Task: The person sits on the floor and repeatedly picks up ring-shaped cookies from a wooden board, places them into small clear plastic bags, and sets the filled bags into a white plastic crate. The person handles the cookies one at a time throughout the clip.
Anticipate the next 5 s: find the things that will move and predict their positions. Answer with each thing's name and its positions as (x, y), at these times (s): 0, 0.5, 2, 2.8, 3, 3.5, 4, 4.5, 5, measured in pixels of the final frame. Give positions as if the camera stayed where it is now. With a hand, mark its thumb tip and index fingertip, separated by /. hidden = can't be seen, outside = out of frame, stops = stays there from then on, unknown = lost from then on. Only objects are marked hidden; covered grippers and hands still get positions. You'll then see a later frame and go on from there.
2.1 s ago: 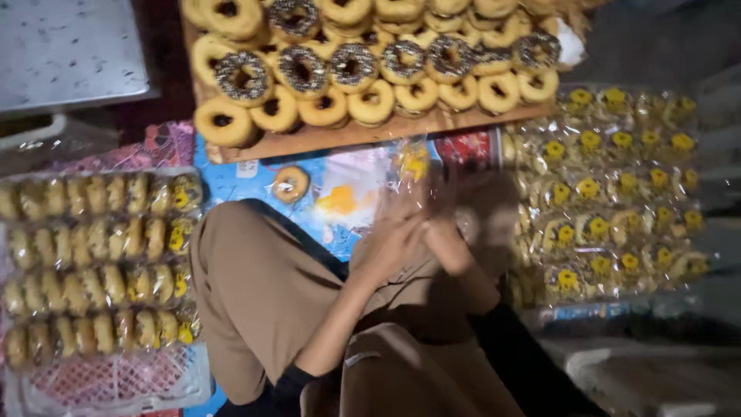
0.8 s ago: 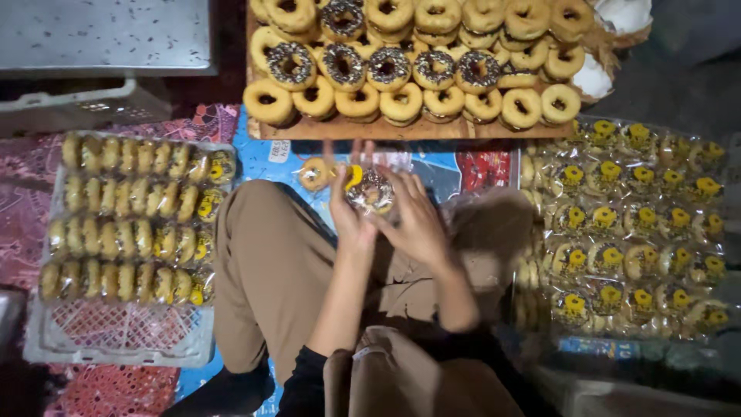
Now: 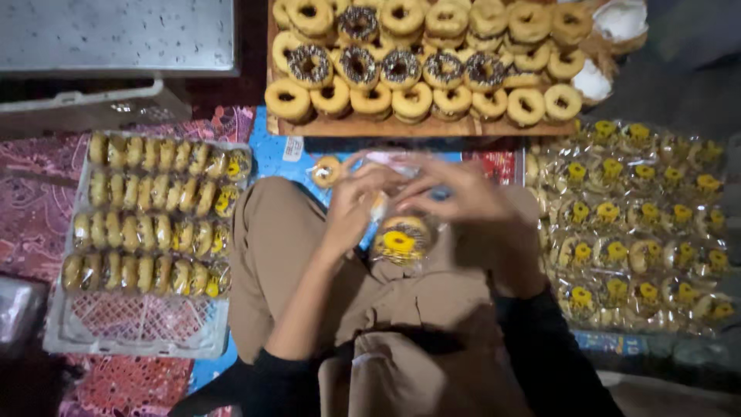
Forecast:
chocolate sprinkle ring cookie: (403, 240) (408, 186) (324, 170) (324, 170) (324, 170) (324, 170) (324, 170) (324, 170) hidden
chocolate sprinkle ring cookie: (522, 79) (522, 79) (522, 79) (457, 157) (401, 186) (366, 173) (419, 184) (407, 196) (320, 173)
clear bag with yellow logo: (401, 237) (406, 189) (324, 170) (324, 170) (324, 170) (324, 170) (324, 170) (324, 170) hidden
clear bag with yellow logo: hidden hidden (433, 175) (348, 170) (369, 176) (366, 173) (421, 195) (407, 205) (321, 175)
left hand: (384, 189)/(396, 187) (399, 210)/(400, 191) (426, 198)/(421, 181) (325, 162)/(348, 152) (344, 166)/(361, 155) (373, 175)/(364, 147) (415, 216)/(408, 207) (391, 218)/(394, 202) (303, 182)/(296, 191)
right hand: (417, 209)/(407, 166) (414, 182)/(413, 159) (407, 217)/(406, 190) (479, 166)/(492, 152) (398, 211)/(423, 183) (409, 186)/(411, 178) (432, 204)/(432, 190) (424, 217)/(425, 204) (344, 191)/(342, 195)

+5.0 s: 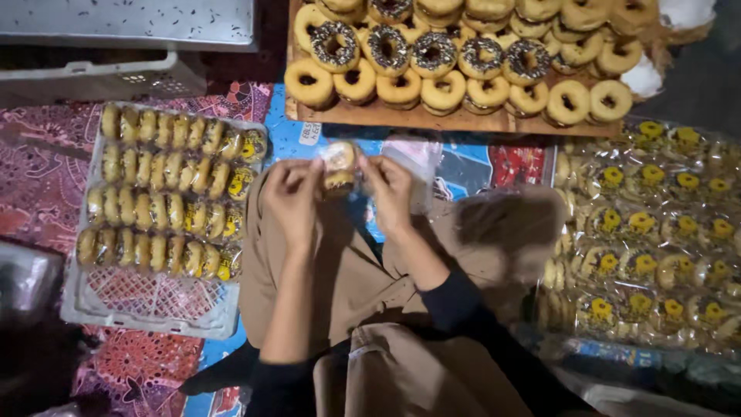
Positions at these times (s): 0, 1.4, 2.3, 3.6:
chocolate sprinkle ring cookie: hidden hidden (354, 233) (216, 299)
chocolate sprinkle ring cookie: (339, 162) (346, 156) (337, 214) (188, 304)
bagged ring cookie: hidden hidden (354, 255) (236, 299)
clear bag with yellow logo: hidden hidden (354, 233) (216, 299)
clear bag with yellow logo: (339, 162) (343, 150) (330, 216) (184, 305)
left hand: (320, 170)/(313, 179) (369, 165)/(351, 149) (359, 247)/(325, 206) (255, 289)/(202, 295)
right hand: (362, 179)/(360, 183) (353, 172)/(354, 169) (386, 222)/(384, 188) (436, 180)/(437, 173)

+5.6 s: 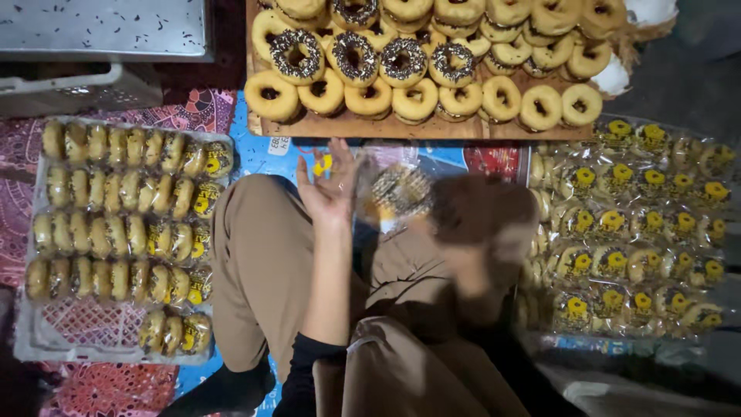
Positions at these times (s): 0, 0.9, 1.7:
chocolate sprinkle ring cookie: (402, 192) (398, 240) (329, 232)
clear bag with yellow logo: (325, 167) (393, 227) (336, 224)
left hand: (300, 160)/(314, 154) (382, 233)/(375, 222) (333, 246)/(324, 239)
right hand: (427, 194)/(443, 167) (419, 227)/(413, 213) (358, 238)/(358, 227)

